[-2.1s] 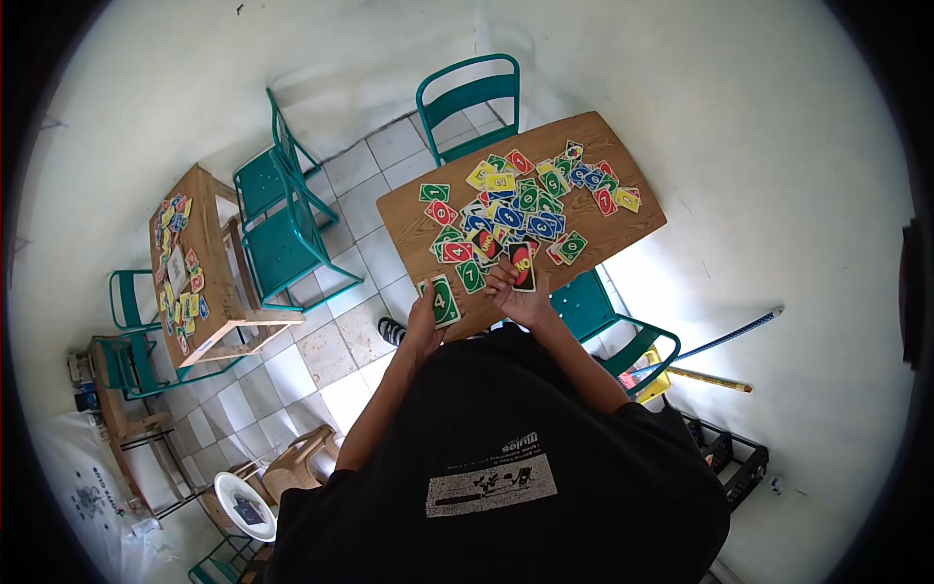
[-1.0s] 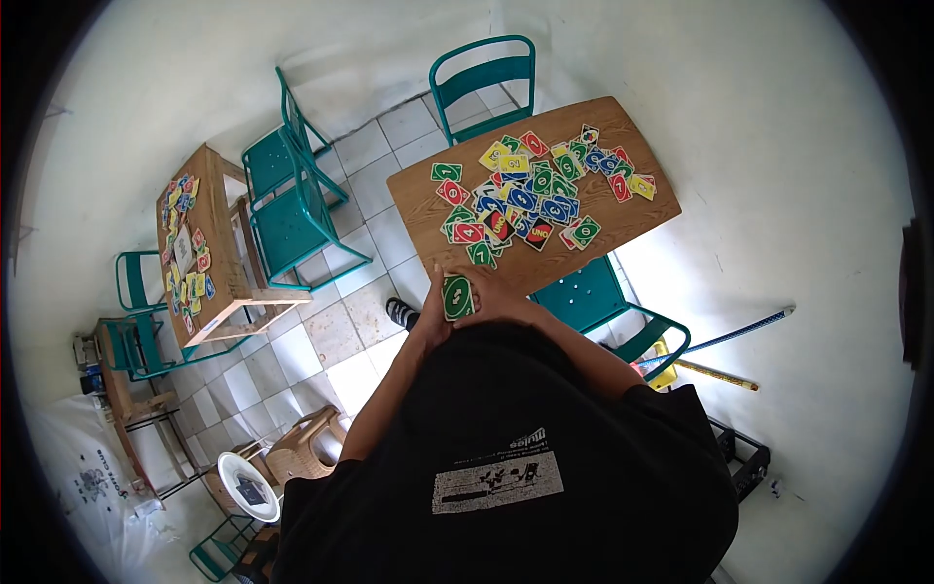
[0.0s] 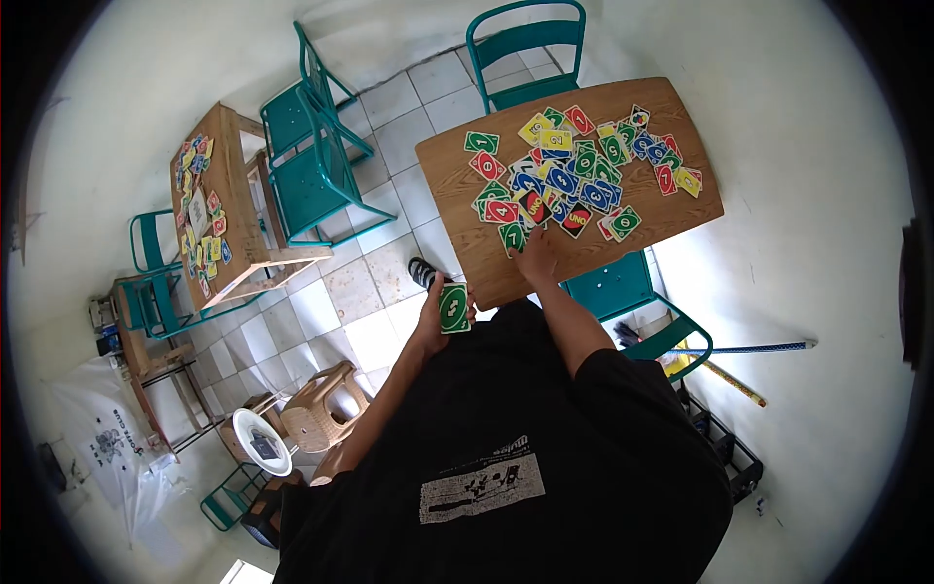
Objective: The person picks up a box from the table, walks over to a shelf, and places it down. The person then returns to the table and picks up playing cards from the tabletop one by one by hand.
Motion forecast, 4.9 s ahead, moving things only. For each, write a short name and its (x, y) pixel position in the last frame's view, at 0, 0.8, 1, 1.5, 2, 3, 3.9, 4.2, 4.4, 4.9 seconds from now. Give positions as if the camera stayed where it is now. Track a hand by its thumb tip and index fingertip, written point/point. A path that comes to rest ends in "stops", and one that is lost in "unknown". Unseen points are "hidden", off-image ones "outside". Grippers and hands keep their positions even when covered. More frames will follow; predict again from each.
stack of UNO cards: (454, 308) (459, 295) (469, 290) (481, 290) (478, 283) (495, 282) (487, 301) (475, 300) (470, 295) (464, 296)
green 3 UNO card: (454, 308) (459, 295) (469, 290) hidden hidden hidden hidden hidden hidden hidden
green 7 UNO card: (512, 237) (516, 236) (518, 246) (487, 303) (478, 293) (495, 289) (486, 302) (474, 298) (468, 292) (461, 288)
left hand: (437, 272)/(472, 291) (437, 261)/(472, 275) (447, 256)/(482, 270) (446, 254)/(495, 263) (444, 249)/(492, 260) (469, 247)/(506, 260) (468, 268)/(505, 291) (454, 269)/(495, 287) (446, 263)/(488, 283) (442, 265)/(483, 284)
right hand: (515, 249)/(535, 234) (519, 245)/(523, 246) (518, 256)/(523, 258) (492, 303)/(514, 314) (484, 294)/(516, 304) (493, 312)/(489, 255) (510, 272)/(514, 255) (534, 221)/(542, 215) (534, 217)/(547, 200) (534, 215)/(547, 198)

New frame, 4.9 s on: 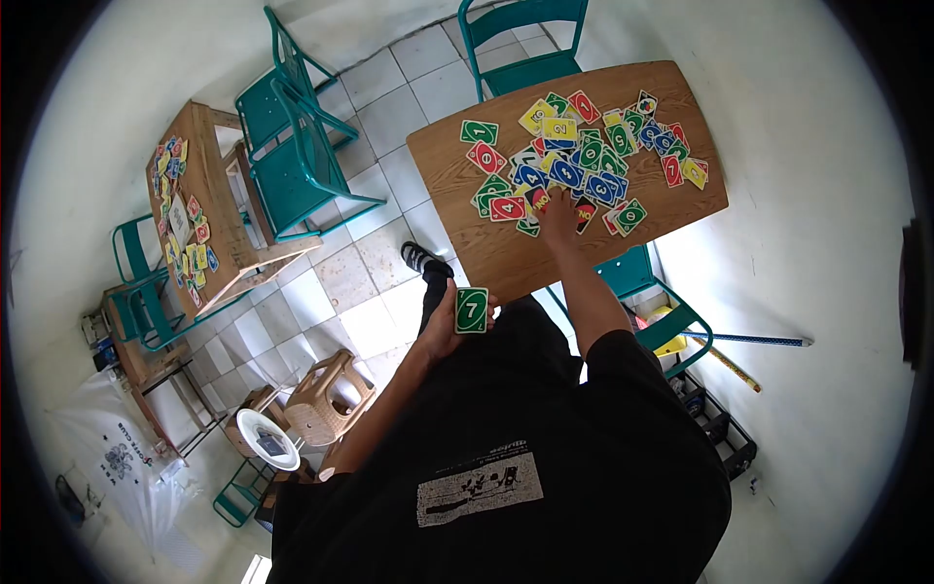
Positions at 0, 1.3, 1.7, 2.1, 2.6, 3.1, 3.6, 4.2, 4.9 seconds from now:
stack of UNO cards: (471, 311) (487, 279) (489, 280) (484, 284) (484, 297) (491, 304) (490, 323) (468, 299) (418, 296)
green 7 UNO card: (471, 311) (487, 279) (489, 280) (484, 284) (484, 297) (487, 293) hidden hidden hidden
red 6 UNO card: (540, 200) (531, 252) (529, 258) (565, 275) (523, 286) (495, 322) (490, 319) (468, 297) (419, 296)
left hand: (447, 279)/(490, 297) (456, 252)/(503, 259) (457, 254)/(502, 255) (450, 258)/(498, 263) (452, 273)/(500, 270) (464, 279)/(509, 285) (469, 289)/(506, 295) (448, 263)/(487, 288) (402, 262)/(436, 286)
right hand: (538, 212)/(552, 194) (545, 258)/(544, 251) (544, 266)/(542, 261) (562, 263)/(547, 269) (534, 284)/(528, 277) (496, 329)/(516, 295) (486, 355)/(483, 290) (491, 278)/(507, 245) (513, 212)/(510, 193)

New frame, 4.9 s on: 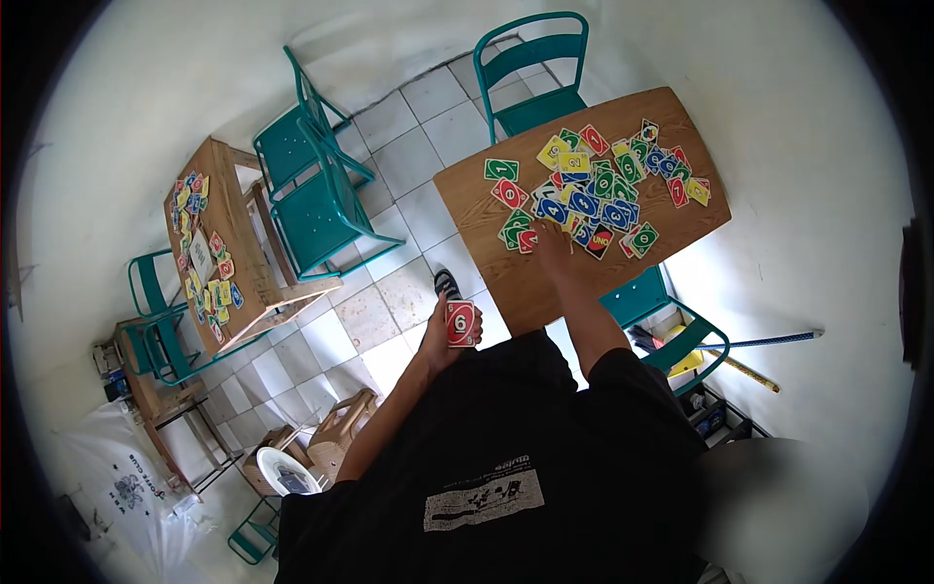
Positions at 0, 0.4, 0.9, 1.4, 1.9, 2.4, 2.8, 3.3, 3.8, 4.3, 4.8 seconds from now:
stack of UNO cards: (460, 324) (448, 307) (530, 317) (550, 308) (543, 305) (552, 314) (556, 320) (551, 324) (517, 321) (494, 319) (511, 322)
red 6 UNO card: (460, 324) (448, 307) (530, 317) (550, 308) (543, 305) (549, 320) hidden hidden hidden hidden hidden
red 4 UNO card: (530, 239) (532, 240) (569, 265) (613, 266) (573, 269) (564, 301) (554, 318) (550, 323) (516, 320) (494, 319) (509, 321)
left hand: (443, 293)/(477, 314) (430, 275)/(467, 298) (512, 285)/(548, 308) (535, 274)/(566, 297) (522, 275)/(559, 290) (531, 281)/(569, 285) (531, 288)/(567, 297) (530, 292)/(562, 308) (493, 292)/(530, 306) (466, 292)/(508, 303) (485, 294)/(524, 308)
right hand: (538, 243)/(534, 225) (544, 239)/(544, 231) (568, 254)/(566, 268) (621, 246)/(612, 274) (590, 273)/(584, 259) (576, 292)/(572, 282) (558, 339)/(562, 289) (550, 348)/(546, 297) (556, 245)/(564, 237) (560, 246)/(572, 232) (569, 254)/(576, 249)

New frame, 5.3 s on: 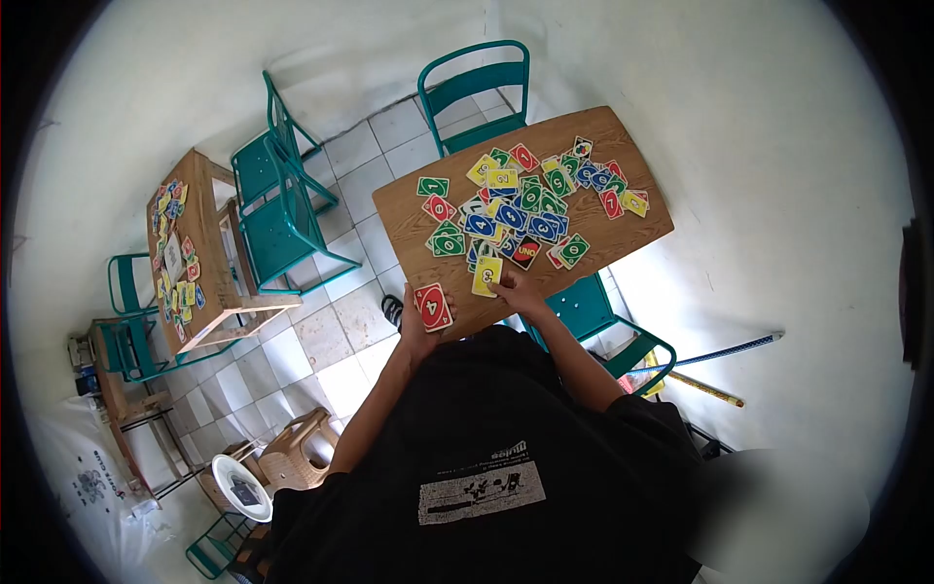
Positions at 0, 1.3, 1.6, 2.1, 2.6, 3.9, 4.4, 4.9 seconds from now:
stack of UNO cards: (432, 307) (440, 310) (438, 311) (447, 321) (447, 330) (414, 332) (410, 329) (422, 335)
yellow 3 UNO card: (487, 276) (482, 284) (475, 295) (450, 327) (446, 334) (413, 328) (409, 325) (421, 333)
left hand: (406, 283)/(443, 292) (412, 284)/(450, 291) (412, 286)/(448, 289) (421, 289)/(465, 296) (425, 294)/(464, 306) (393, 304)/(431, 321) (388, 300)/(427, 316) (398, 308)/(437, 324)
right hand: (489, 284)/(490, 284) (482, 284)/(480, 281) (480, 288)/(476, 288) (453, 325)/(462, 304) (445, 362)/(438, 301) (479, 268)/(490, 251) (483, 268)/(489, 262) (481, 266)/(499, 247)

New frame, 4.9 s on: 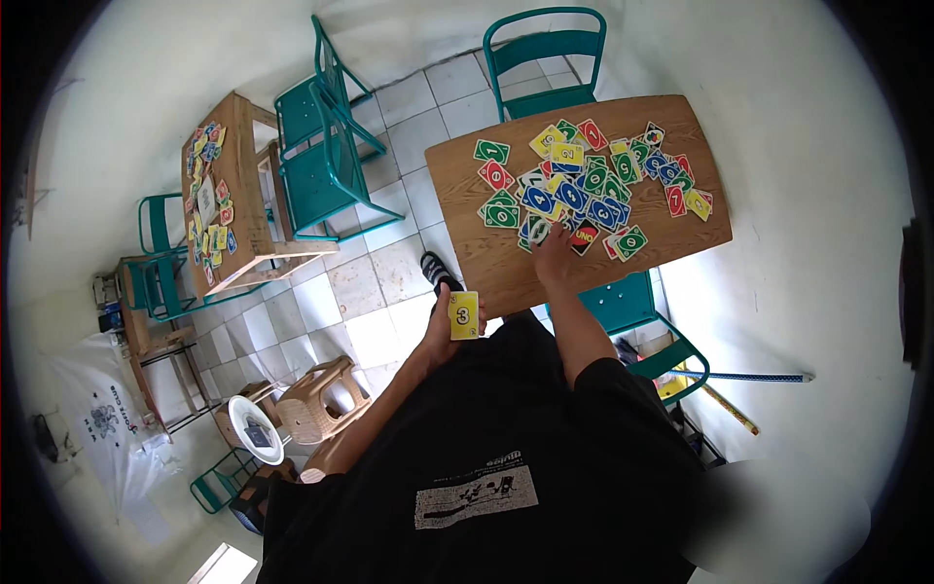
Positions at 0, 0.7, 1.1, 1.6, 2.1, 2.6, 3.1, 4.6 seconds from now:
stack of UNO cards: (464, 315) (463, 295) (468, 257) (454, 267) (412, 246) (381, 247) (414, 242) (454, 240)
yellow 3 UNO card: (464, 315) (463, 295) (468, 257) hidden hidden hidden hidden hidden
worn green and white UNO card: (536, 229) (522, 261) (496, 260) (453, 267) (411, 246) (380, 247) (414, 242) (454, 240)
green 0 UNO card: (501, 216) (501, 216) (501, 216) (501, 216) (501, 216) (495, 214) (487, 242) (488, 257)
left hand: (442, 283)/(481, 305) (442, 263)/(481, 284) (452, 221)/(488, 243) (456, 228)/(477, 264) (412, 208)/(432, 247) (378, 211)/(399, 246) (414, 204)/(435, 241) (463, 194)/(482, 239)
right hand: (534, 245)/(556, 228) (531, 264)/(532, 263) (508, 253)/(501, 253) (453, 268)/(474, 285) (489, 235)/(503, 227) (507, 220)/(504, 201) (495, 243)/(499, 241) (505, 255)/(499, 243)

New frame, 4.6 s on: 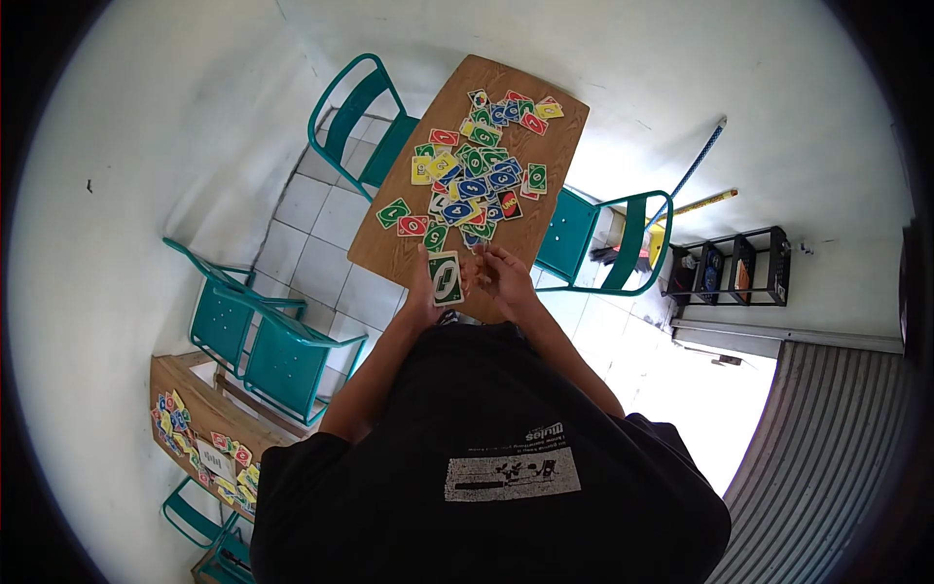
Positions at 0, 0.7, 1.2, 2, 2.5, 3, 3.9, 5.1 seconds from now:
stack of UNO cards: (445, 277) (450, 283) (456, 285) (425, 300) (432, 296) (445, 285) (454, 284) (475, 291)
green 0 UNO card: (479, 263) (457, 289) (456, 285) (425, 300) (432, 296) (445, 285) (454, 284) hidden
green 6 UNO card: (480, 228) (480, 228) (480, 228) (479, 227) (487, 233) (504, 271) (508, 282) (477, 289)
left hand: (420, 243)/(463, 258) (427, 249)/(467, 263) (437, 251)/(472, 269) (403, 269)/(441, 290) (408, 267)/(449, 285) (418, 255)/(460, 272) (428, 251)/(471, 272) (454, 256)/(491, 268)
right hand: (490, 248)/(476, 247) (459, 273)/(475, 267) (446, 314)/(454, 256) (484, 235)/(489, 233) (498, 236)/(502, 234) (509, 256)/(504, 253) (497, 251)/(491, 270) (466, 272)/(479, 255)

